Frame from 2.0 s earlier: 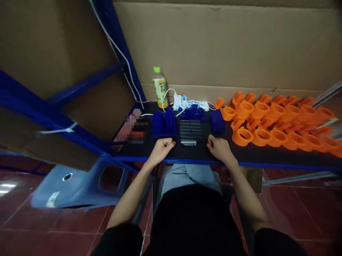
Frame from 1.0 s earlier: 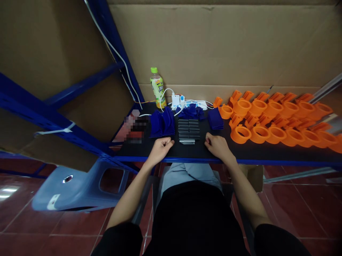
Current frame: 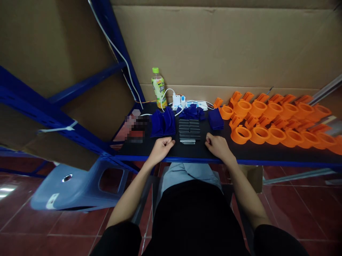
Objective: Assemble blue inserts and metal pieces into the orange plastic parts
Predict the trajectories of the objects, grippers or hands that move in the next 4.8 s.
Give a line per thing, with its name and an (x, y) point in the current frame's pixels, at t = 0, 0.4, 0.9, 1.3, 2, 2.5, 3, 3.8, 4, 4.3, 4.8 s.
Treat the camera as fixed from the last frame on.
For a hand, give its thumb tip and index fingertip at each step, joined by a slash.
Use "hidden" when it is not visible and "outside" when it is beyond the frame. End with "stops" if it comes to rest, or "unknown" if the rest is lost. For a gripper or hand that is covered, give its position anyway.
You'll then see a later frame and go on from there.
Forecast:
orange plastic ring part: (225, 110) (225, 110) (225, 110) (223, 110) (222, 104) (199, 106) (176, 140) (176, 148) (175, 146) (178, 135) (177, 135)
silver metal strip: (189, 143) (189, 143) (189, 143) (189, 143) (189, 143) (189, 143) (189, 143) (191, 143) (196, 134) (195, 102) (193, 112)
left hand: (175, 141)/(163, 147) (175, 141)/(164, 147) (176, 141)/(164, 147) (176, 141)/(164, 147) (175, 141)/(164, 147) (178, 132)/(182, 131) (173, 125)/(175, 127) (177, 132)/(176, 136) (176, 129)/(177, 132) (177, 116)/(179, 120) (176, 117)/(178, 117)
right hand: (207, 142)/(208, 143) (208, 141)/(209, 143) (229, 107)/(233, 105) (223, 113)/(225, 112) (223, 106)/(225, 108) (206, 115)/(208, 116) (198, 138)/(195, 136) (198, 142)/(197, 143) (203, 134)/(203, 135) (197, 105)/(200, 107) (197, 112)/(199, 113)

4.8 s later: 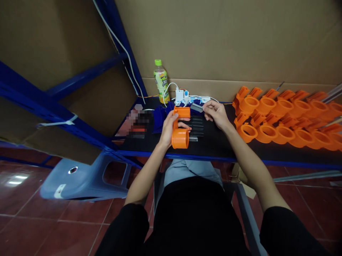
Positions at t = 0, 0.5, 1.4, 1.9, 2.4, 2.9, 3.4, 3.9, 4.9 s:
orange plastic ring part: (180, 132) (180, 131) (181, 132) (182, 134) (188, 135) (181, 138) (179, 139) (181, 140) (178, 139)
silver metal strip: (197, 107) (196, 110) (197, 110) (195, 111) (195, 111) (197, 115) hidden hidden hidden
left hand: (179, 113)/(181, 112) (179, 113)/(180, 114) (182, 114)/(184, 114) (184, 115)/(185, 114) (186, 117)/(190, 116) (185, 116)/(192, 115) (186, 118)/(192, 113) (187, 118)/(195, 119) (186, 118)/(195, 118)
right hand: (202, 108)/(204, 109) (201, 110)/(203, 111) (203, 109)/(202, 109) (201, 111)/(200, 111) (202, 110)/(199, 111) (204, 115)/(189, 116) (207, 121)/(187, 109) (200, 121)/(186, 116) (199, 122)/(185, 116)

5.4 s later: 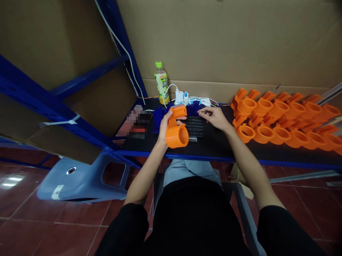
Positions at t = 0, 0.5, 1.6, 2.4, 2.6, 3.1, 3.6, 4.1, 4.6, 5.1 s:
orange plastic ring part: (176, 130) (177, 131) (178, 132) (185, 134) (185, 134) (185, 134) (186, 136) (190, 137) (184, 135) (179, 132)
black roller bar: hidden hidden hidden (200, 116) (200, 116) (199, 116) (197, 117) (192, 117) (185, 112) (179, 110)
left hand: (172, 109)/(180, 111) (173, 110)/(177, 111) (175, 111)/(178, 112) (185, 116)/(185, 115) (185, 116)/(184, 115) (186, 116)/(185, 115) (189, 119)/(187, 116) (193, 121)/(190, 116) (183, 114)/(185, 115) (176, 112)/(181, 113)
right hand: (198, 114)/(197, 114) (202, 128)/(206, 127) (201, 128)/(204, 127) (205, 119)/(205, 118) (205, 119)/(205, 118) (205, 118)/(205, 117) (203, 119)/(203, 118) (196, 117)/(199, 119) (204, 105)/(203, 108) (197, 106)/(195, 102)

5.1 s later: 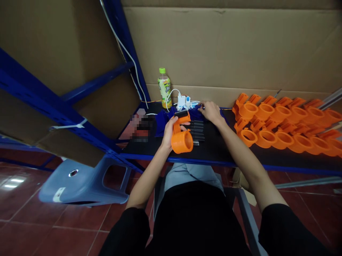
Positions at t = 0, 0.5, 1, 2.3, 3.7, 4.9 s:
small blue insert: hidden (200, 108) (192, 114) (192, 115) (188, 114) (183, 113)
right hand: (199, 110)/(197, 106) (200, 106)/(202, 106) (194, 113)/(194, 112) (192, 114)/(190, 112) (192, 118)/(186, 111) (190, 124)/(181, 111)

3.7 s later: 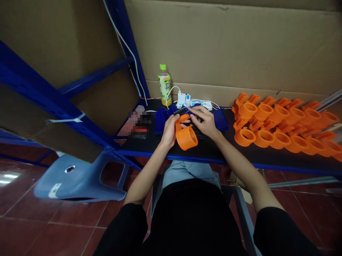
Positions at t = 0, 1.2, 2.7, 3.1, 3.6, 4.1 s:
orange plastic ring part: (185, 133) (184, 135) (186, 137) (186, 138) (186, 140) (186, 137)
left hand: (180, 114)/(180, 116) (175, 111)/(178, 113) (176, 112)/(175, 120) (187, 118)/(184, 118) (183, 115)/(188, 118) (181, 115)/(188, 118)
right hand: (192, 116)/(186, 109) (189, 122)/(181, 109) (189, 122)/(179, 113) (195, 120)/(185, 117) (219, 115)/(224, 110) (224, 110)/(225, 111)

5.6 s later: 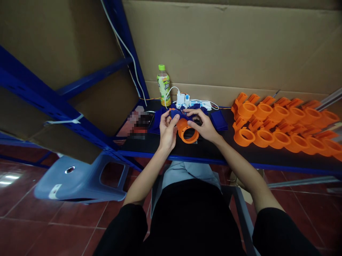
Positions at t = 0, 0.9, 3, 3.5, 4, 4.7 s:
orange plastic ring part: (186, 129) (186, 128) (229, 111) stops
orange plastic ring part: (246, 108) (246, 108) (246, 108) (246, 108) (245, 106) (178, 129)
flat blue plastic plate: (178, 114) (177, 118) (226, 102) stops
left hand: (179, 116)/(173, 113) (184, 120)/(172, 109) (189, 122)/(189, 117) (192, 125)/(193, 121) (192, 126)/(194, 122) (177, 113)/(178, 110)
right hand: (188, 122)/(188, 117) (187, 124)/(188, 116) (225, 114)/(231, 111) (220, 114)/(230, 110) (237, 108)/(248, 99) (192, 137)/(188, 128)

